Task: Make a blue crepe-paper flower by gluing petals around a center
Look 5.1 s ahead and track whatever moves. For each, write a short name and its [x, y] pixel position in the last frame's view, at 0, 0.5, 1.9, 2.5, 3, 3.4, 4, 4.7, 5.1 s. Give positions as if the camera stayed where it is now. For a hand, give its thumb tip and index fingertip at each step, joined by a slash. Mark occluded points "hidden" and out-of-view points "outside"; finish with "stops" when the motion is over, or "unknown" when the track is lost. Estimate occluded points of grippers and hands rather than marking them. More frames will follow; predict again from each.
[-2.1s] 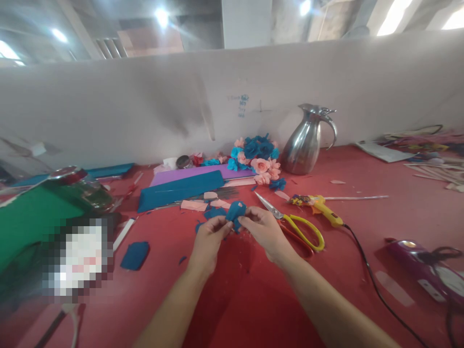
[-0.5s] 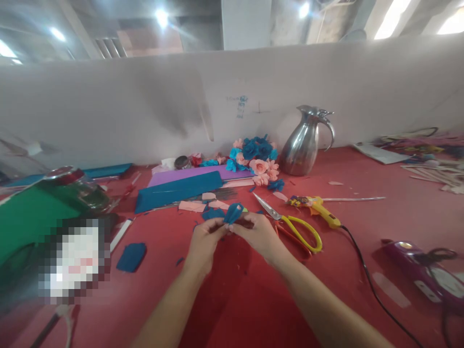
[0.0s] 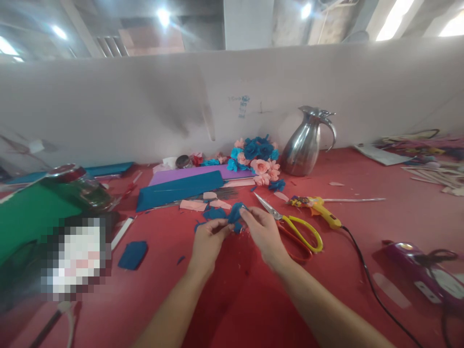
left hand: [237, 226]/[235, 227] [234, 224]/[232, 227] [237, 226]/[236, 227] [237, 227]/[238, 224] [232, 222]/[233, 223] [228, 220]/[231, 223] [233, 224]/[230, 226] [237, 229]/[233, 226] [237, 230]/[233, 226]
right hand: [241, 210]/[239, 218] [244, 212]/[244, 214] [235, 220]/[236, 221] [238, 220]/[239, 222] [235, 221]/[236, 222] [234, 222]/[233, 223] [233, 224]/[235, 224] [235, 223]/[236, 222] [236, 221]/[236, 220]

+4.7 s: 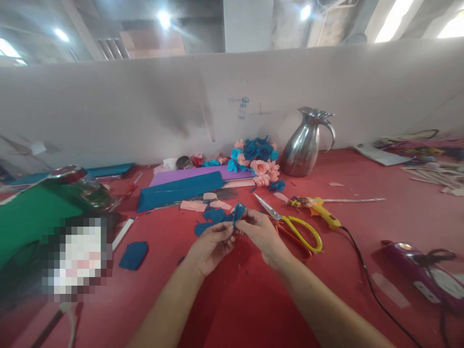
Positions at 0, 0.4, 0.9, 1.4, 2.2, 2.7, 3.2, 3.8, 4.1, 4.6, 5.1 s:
blue crepe-paper flower bud on a stem: [239, 214] [237, 212] [238, 213] [233, 211] [239, 217] [237, 218] [247, 241] [246, 240] [245, 247] stops
yellow hot glue gun: [315, 207] [315, 207] [315, 207] [315, 207] [315, 207] [307, 203] [300, 199] [277, 200] [265, 212] [257, 222] [256, 223]
left hand: [237, 229]/[233, 227] [237, 230]/[233, 226] [237, 228]/[234, 225] [232, 226]/[228, 222] [236, 230]/[234, 227] [231, 229]/[232, 228] [235, 242]/[237, 245] stops
right hand: [235, 223]/[236, 222] [236, 221]/[236, 221] [237, 222]/[236, 221] [246, 214]/[244, 212] [307, 201]/[315, 197] unknown

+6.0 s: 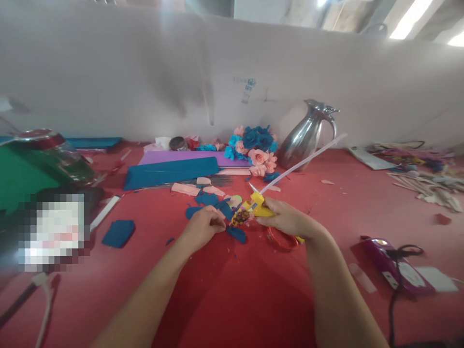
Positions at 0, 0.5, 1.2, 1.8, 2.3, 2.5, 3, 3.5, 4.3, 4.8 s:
blue crepe-paper flower bud on a stem: [236, 234] [235, 234] [223, 196] [228, 196] [229, 192] [227, 193] [219, 195] stops
yellow hot glue gun: [255, 208] [263, 199] [307, 192] stops
left hand: [223, 228]/[225, 230] [223, 227]/[225, 231] [215, 201]/[213, 202] [224, 204]/[220, 206] [228, 206]/[225, 208] [230, 209]/[228, 211] [222, 205]/[220, 206] [222, 206]/[220, 206] [224, 205]/[222, 203] [223, 205]/[223, 207]
right hand: [257, 219]/[253, 210] [263, 209]/[261, 203] [263, 191]/[260, 191] [225, 207]/[225, 205] [225, 205]/[226, 207] [227, 205]/[228, 206] [223, 206]/[223, 212] [223, 207]/[223, 212] [224, 208]/[221, 211] [223, 211]/[218, 211]

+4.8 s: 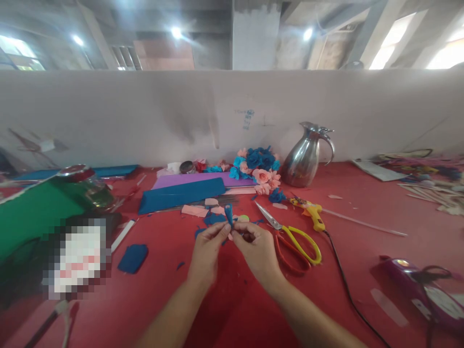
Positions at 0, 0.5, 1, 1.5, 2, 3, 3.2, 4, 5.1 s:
blue crepe-paper flower bud on a stem: [229, 216] [226, 219] [225, 222] [223, 226] [228, 226] [223, 222] [227, 218] [221, 215] [193, 202]
left hand: [232, 226]/[232, 228] [232, 231]/[232, 222] [231, 231]/[231, 225] [231, 234]/[230, 230] [236, 236]/[233, 228] [235, 233]/[235, 223] [233, 231]/[233, 222] [229, 226]/[231, 227] [204, 212]/[202, 214]
right hand: [233, 233]/[227, 232] [233, 235]/[226, 230] [232, 236]/[225, 232] [232, 235]/[225, 232] [233, 235]/[226, 236] [234, 237]/[225, 235] [234, 234]/[227, 234] [238, 226]/[234, 225] [236, 237]/[229, 230]

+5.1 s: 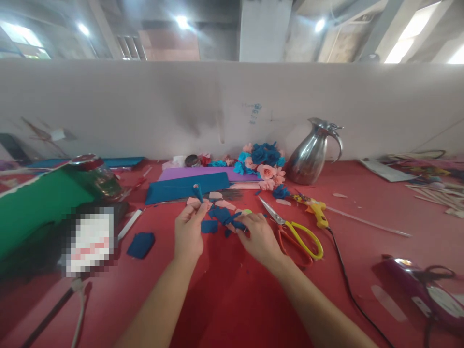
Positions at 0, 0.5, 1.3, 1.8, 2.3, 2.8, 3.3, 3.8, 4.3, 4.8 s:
blue crepe-paper flower bud on a stem: [199, 193] [196, 192] [207, 206] [216, 209] [219, 212] [220, 214] [222, 214] [218, 212] [224, 213] [225, 213]
blue crepe-paper petal: [236, 224] [236, 222] [235, 219] [235, 222] [236, 223] [239, 221] [239, 218] stops
left hand: [209, 203]/[207, 205] [205, 201]/[204, 208] [221, 207]/[222, 209] [235, 219]/[233, 214] [237, 222]/[236, 214] [240, 220]/[238, 224] [241, 220]/[236, 224] [240, 221]/[235, 228] [243, 225]/[242, 227] [242, 224]/[241, 228]
right hand: [239, 229]/[233, 222] [244, 223]/[239, 219] [241, 218]/[240, 227] [241, 220]/[238, 222] [243, 222]/[240, 227] [250, 225]/[244, 224] [244, 229]/[239, 231] [243, 223]/[241, 212] [246, 220]/[246, 214] [246, 219]/[246, 215]

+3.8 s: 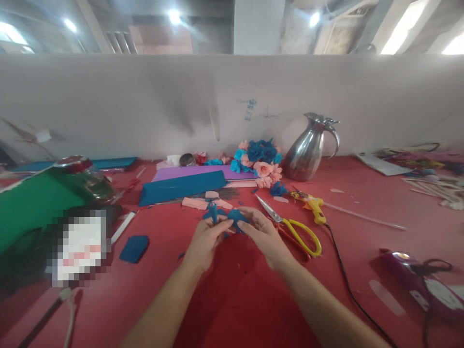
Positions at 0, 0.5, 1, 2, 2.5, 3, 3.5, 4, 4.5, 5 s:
right hand: [239, 223]/[237, 212] [241, 220]/[242, 214] [242, 219]/[242, 214] [242, 217]/[244, 216] [239, 221]/[239, 224] [240, 222]/[241, 225] [240, 224]/[240, 227] [238, 226]/[238, 228] [237, 227]/[239, 230] [236, 229]/[235, 231]

